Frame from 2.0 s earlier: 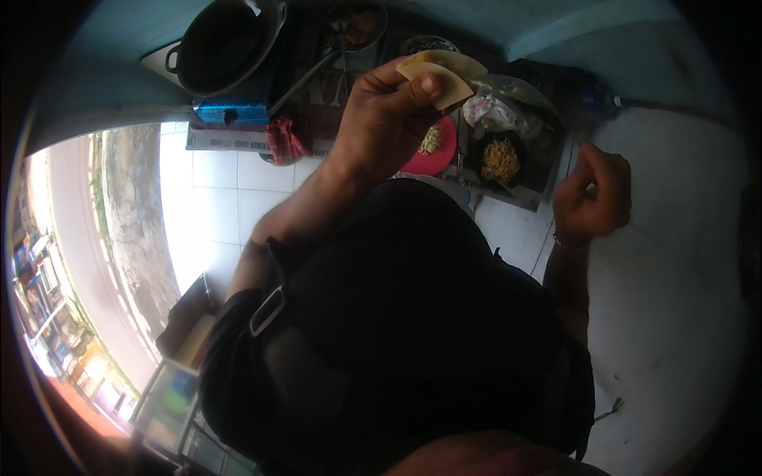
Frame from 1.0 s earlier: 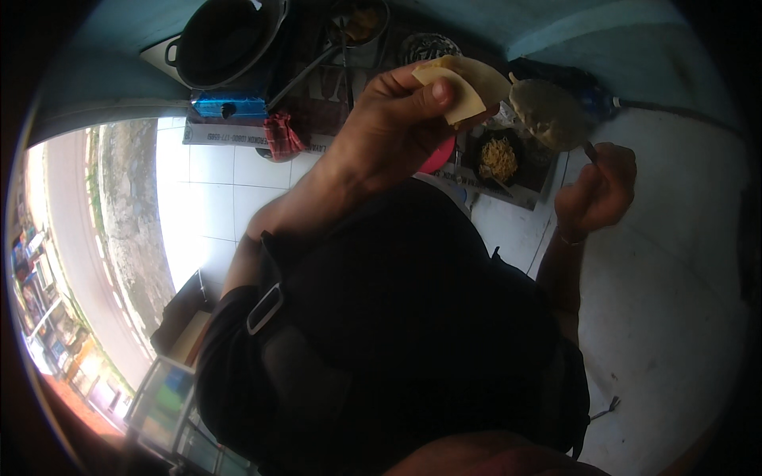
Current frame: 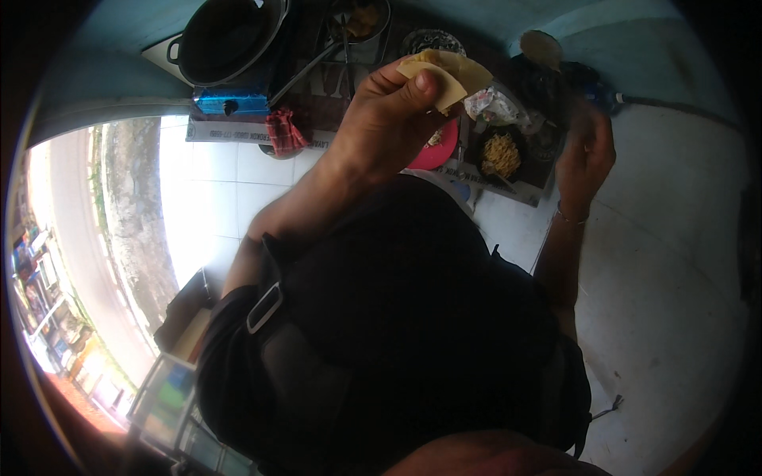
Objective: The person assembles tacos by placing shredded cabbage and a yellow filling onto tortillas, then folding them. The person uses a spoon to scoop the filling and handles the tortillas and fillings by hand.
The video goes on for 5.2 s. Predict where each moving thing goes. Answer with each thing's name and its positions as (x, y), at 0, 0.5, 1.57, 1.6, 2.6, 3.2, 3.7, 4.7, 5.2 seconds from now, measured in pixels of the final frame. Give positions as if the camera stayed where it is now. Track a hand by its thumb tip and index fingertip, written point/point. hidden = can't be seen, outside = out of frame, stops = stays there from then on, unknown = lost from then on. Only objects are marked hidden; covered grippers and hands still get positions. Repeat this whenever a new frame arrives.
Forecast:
folded yellow tortilla with filling: (448, 77) (396, 82) (433, 86) (431, 87) (422, 98) (429, 97) (428, 93) (408, 79) (419, 75)
metal spoon: (552, 64) (450, 78) hidden hidden hidden hidden hidden hidden hidden
left hand: (414, 82)/(446, 65) (384, 88)/(401, 75) (448, 110)/(440, 78) (448, 111)/(439, 77) (439, 130)/(433, 84) (442, 124)/(434, 86) (440, 119)/(432, 83) (411, 102)/(407, 70) (379, 82)/(422, 71)
right hand: (574, 119)/(577, 107) (451, 93)/(452, 88) (456, 101)/(472, 86) (457, 101)/(471, 87) (450, 116)/(471, 88) (454, 107)/(468, 78) (450, 91)/(457, 73) (458, 146)/(461, 55) (468, 158)/(446, 53)

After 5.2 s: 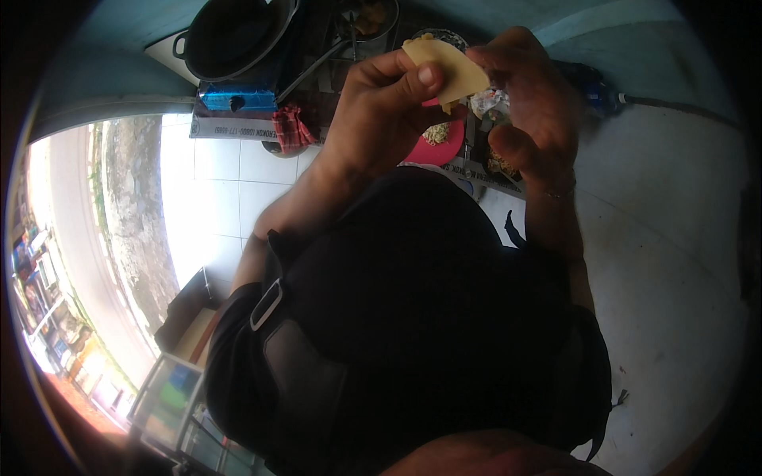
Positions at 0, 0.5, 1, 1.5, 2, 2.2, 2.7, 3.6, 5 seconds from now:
folded yellow tortilla with filling: (449, 68) (446, 70) (456, 71) (448, 59) (456, 55) (458, 56) (458, 55) (456, 56) (433, 55)
left hand: (410, 73)/(448, 65) (405, 70)/(441, 69) (411, 72)/(449, 64) (416, 57)/(449, 59) (402, 51)/(458, 56) (427, 55)/(463, 56) (419, 53)/(459, 51) (416, 58)/(466, 60) (407, 61)/(443, 52)
right hand: (498, 147)/(474, 48) (537, 168)/(502, 86) (529, 156)/(487, 59) (572, 176)/(504, 95) (501, 152)/(485, 81) (497, 141)/(483, 75) (510, 137)/(504, 74) (498, 156)/(482, 84) (461, 86)/(491, 63)

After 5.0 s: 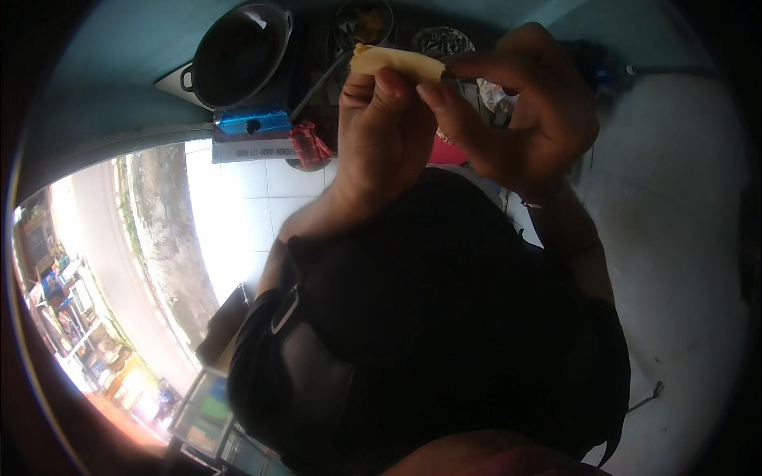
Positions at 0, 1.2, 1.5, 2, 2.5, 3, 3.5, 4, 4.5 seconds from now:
folded yellow tortilla with filling: (400, 64) (405, 69) (408, 66) (422, 65) (428, 67) (451, 112) (446, 132) (435, 94) (444, 80)
left hand: (379, 75)/(415, 57) (385, 73)/(422, 58) (382, 70)/(416, 58) (393, 77)/(432, 59) (399, 72)/(432, 56) (466, 128)/(446, 92) (456, 143)/(441, 102) (450, 124)/(428, 83) (466, 117)/(446, 73)
right hand: (433, 90)/(454, 61) (444, 87)/(465, 60) (437, 84)/(462, 52) (462, 97)/(469, 72) (465, 113)/(477, 64) (469, 158)/(465, 37) (474, 135)/(424, 50) (466, 104)/(473, 79) (475, 84)/(482, 67)

